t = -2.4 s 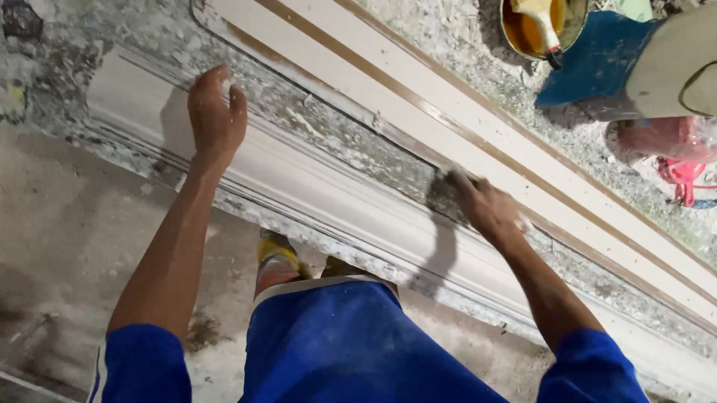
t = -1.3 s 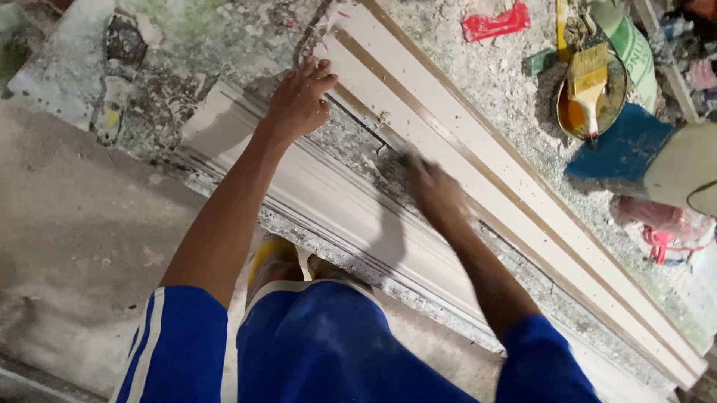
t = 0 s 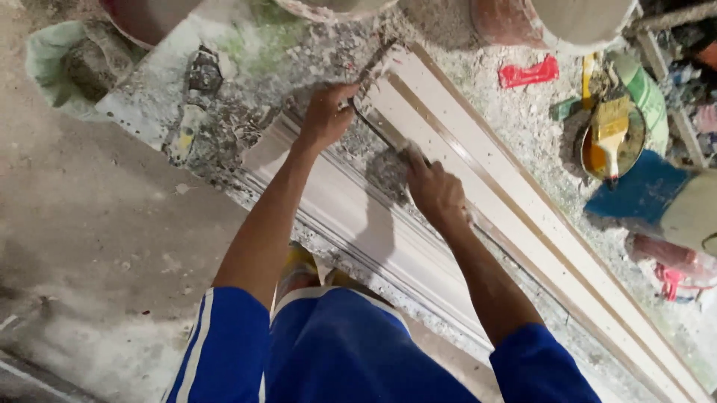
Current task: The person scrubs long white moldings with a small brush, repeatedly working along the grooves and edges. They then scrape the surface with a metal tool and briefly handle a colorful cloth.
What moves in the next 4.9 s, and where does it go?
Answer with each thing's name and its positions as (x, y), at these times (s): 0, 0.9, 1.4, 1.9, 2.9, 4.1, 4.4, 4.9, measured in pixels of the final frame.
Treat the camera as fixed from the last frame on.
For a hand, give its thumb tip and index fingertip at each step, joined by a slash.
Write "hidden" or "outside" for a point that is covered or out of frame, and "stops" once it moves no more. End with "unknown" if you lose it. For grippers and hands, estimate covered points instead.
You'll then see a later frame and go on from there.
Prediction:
metal scraper with dark blade: (417, 162) (379, 127) (377, 127) (463, 210) (516, 255) (316, 190) (151, 65) (124, 78)
left hand: (350, 108)/(356, 87) (346, 111)/(350, 82) (341, 104)/(345, 75) (344, 107)/(346, 77) (336, 103)/(338, 74) (140, 274)/(109, 267) (60, 253)/(32, 244) (59, 240)/(37, 233)
right hand: (401, 169)/(405, 151) (365, 138)/(370, 123) (366, 140)/(363, 118) (454, 215)/(455, 198) (506, 263)/(503, 250) (332, 212)/(306, 179) (171, 99)/(167, 83) (123, 94)/(133, 73)

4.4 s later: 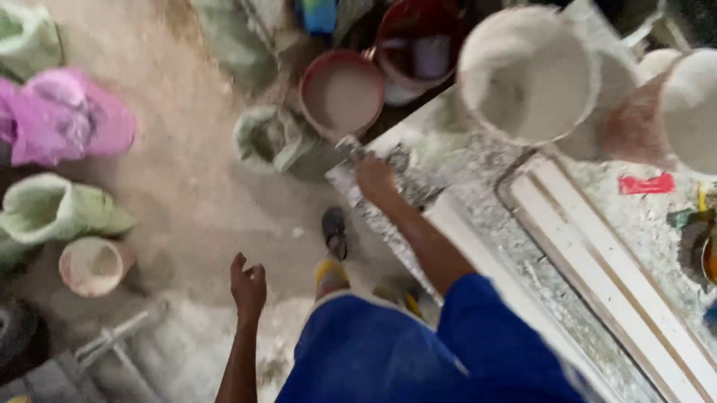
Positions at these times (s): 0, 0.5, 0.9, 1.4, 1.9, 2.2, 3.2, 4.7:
metal scraper with dark blade: (355, 152) (339, 158) (389, 152) (328, 235) (488, 216) (485, 211) (490, 204) (531, 181)
left hand: (257, 270)/(237, 260) (247, 261)/(230, 252) (263, 232)/(252, 226) (230, 241)/(211, 230) (456, 196)/(456, 183) (505, 183)/(494, 178) (524, 234)/(511, 234) (543, 177)/(543, 177)
right hand: (360, 175)/(361, 164) (339, 169)/(341, 156) (385, 159)/(389, 168) (326, 251)/(333, 241) (480, 223)/(488, 214) (473, 216)/(484, 203) (481, 202)/(486, 194) (517, 196)/(532, 179)

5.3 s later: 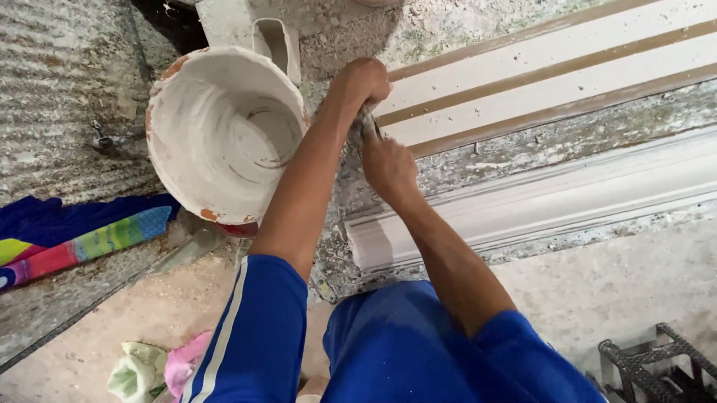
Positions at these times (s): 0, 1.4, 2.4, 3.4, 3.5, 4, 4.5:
metal scraper with dark blade: (370, 125) (365, 117) (369, 126) (376, 117) (372, 115) (373, 111) (372, 103)
left hand: (368, 100)/(370, 104) (373, 98)/(370, 103) (377, 77)/(373, 88) (337, 118)/(350, 124) (337, 118)/(349, 125) (340, 119)/(350, 124) (371, 133)/(370, 134)
right hand: (373, 153)/(369, 132) (365, 146)/(359, 110) (371, 148)/(367, 130) (374, 136)/(375, 120) (370, 134)/(373, 116) (371, 134)/(376, 115) (372, 115)/(375, 99)

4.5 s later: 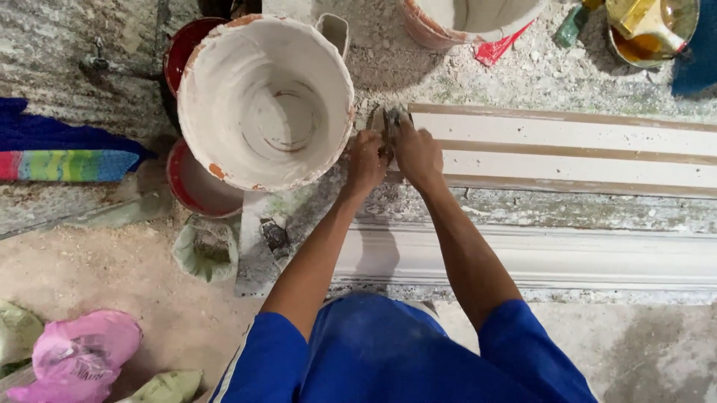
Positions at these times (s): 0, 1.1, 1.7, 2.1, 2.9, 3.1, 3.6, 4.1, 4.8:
metal scraper with dark blade: (395, 123) (393, 191) (384, 197) (327, 241) (245, 229) (261, 306) (255, 285) (262, 298) (310, 296)
putty knife with yellow-white handle: (278, 246) (278, 246) (278, 246) (278, 246) (278, 246) (278, 246) (278, 246) (278, 246) (274, 270)
left hand: (388, 149)/(386, 150) (370, 157)/(366, 165) (314, 227)/(304, 216) (218, 306)/(208, 299) outside outside (199, 401)/(191, 397) (189, 356)/(172, 343) (274, 310)/(261, 294)
right hand: (393, 133)/(398, 121) (387, 204)/(388, 196) (382, 223)/(385, 211) (318, 264)/(326, 257) (253, 246)/(264, 239) (265, 305)/(268, 290) (269, 293)/(274, 284) (263, 328)/(272, 299) (307, 312)/(314, 294)

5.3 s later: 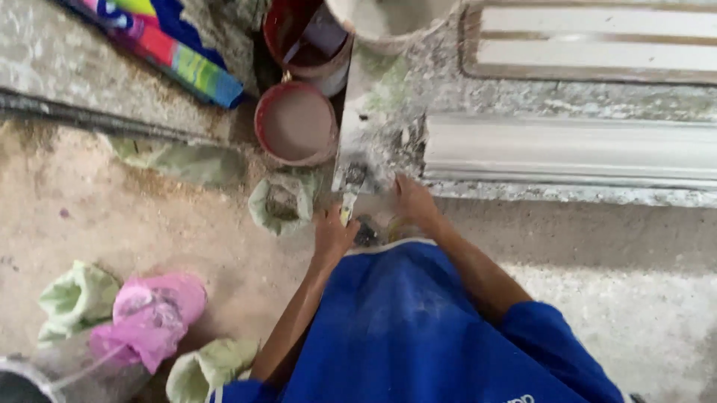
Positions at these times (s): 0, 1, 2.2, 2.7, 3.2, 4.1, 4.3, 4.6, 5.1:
metal scraper with dark blade: (390, 185) (355, 195) (355, 191) (363, 197) (363, 200) (371, 184) (366, 197) (363, 187) (361, 195)
putty knife with yellow-white handle: (351, 195) (352, 197) (350, 210) (355, 210) (355, 210) (353, 204) (353, 208) (350, 201) (346, 202)
left hand: (355, 224)/(341, 213) (354, 222)/(338, 214) (350, 204)/(350, 215) (349, 205)/(358, 221) (348, 207)/(362, 222) (347, 205)/(364, 215) (345, 202)/(356, 211) (342, 202)/(346, 212) (342, 206)/(342, 214)
right hand: (391, 193)/(395, 194) (362, 209)/(373, 209) (366, 209)/(378, 203) (370, 204)/(379, 202) (368, 217)/(380, 210) (377, 194)/(390, 199) (367, 203)/(380, 195) (372, 199)/(385, 192) (373, 206)/(388, 207)

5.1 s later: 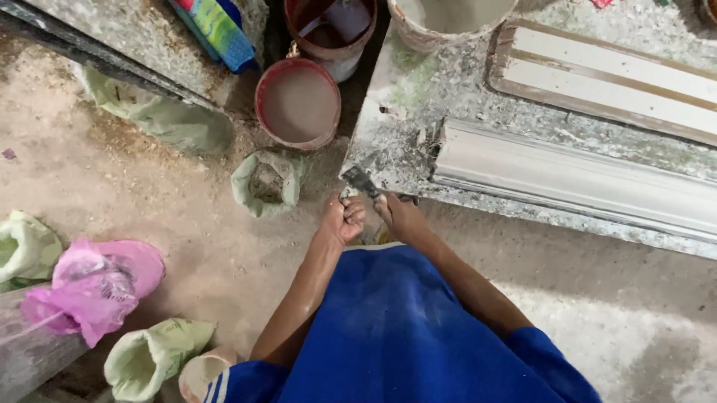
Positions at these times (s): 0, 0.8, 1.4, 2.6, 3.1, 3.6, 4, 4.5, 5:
metal scraper with dark blade: (369, 188) (423, 154) (388, 169) (383, 143) (392, 146) (393, 159) (375, 170) (374, 165) (365, 143)
putty knife with yellow-white handle: (348, 193) (381, 143) (362, 201) (360, 196) (361, 200) (363, 204) (355, 201) (348, 209) (343, 185)
left hand: (345, 196)/(345, 203) (384, 141)/(378, 143) (366, 193)/(367, 202) (369, 199)/(365, 192) (372, 193)/(374, 197) (378, 185)/(373, 186) (363, 182)/(369, 195) (357, 182)/(362, 194) (350, 178)/(351, 188)
right hand: (380, 201)/(393, 204) (422, 174)/(429, 174) (396, 177)/(401, 179) (388, 162)/(398, 163) (390, 169)/(397, 174) (385, 164)/(391, 164) (385, 173)/(390, 170) (384, 169)/(387, 170) (372, 165)/(378, 167)

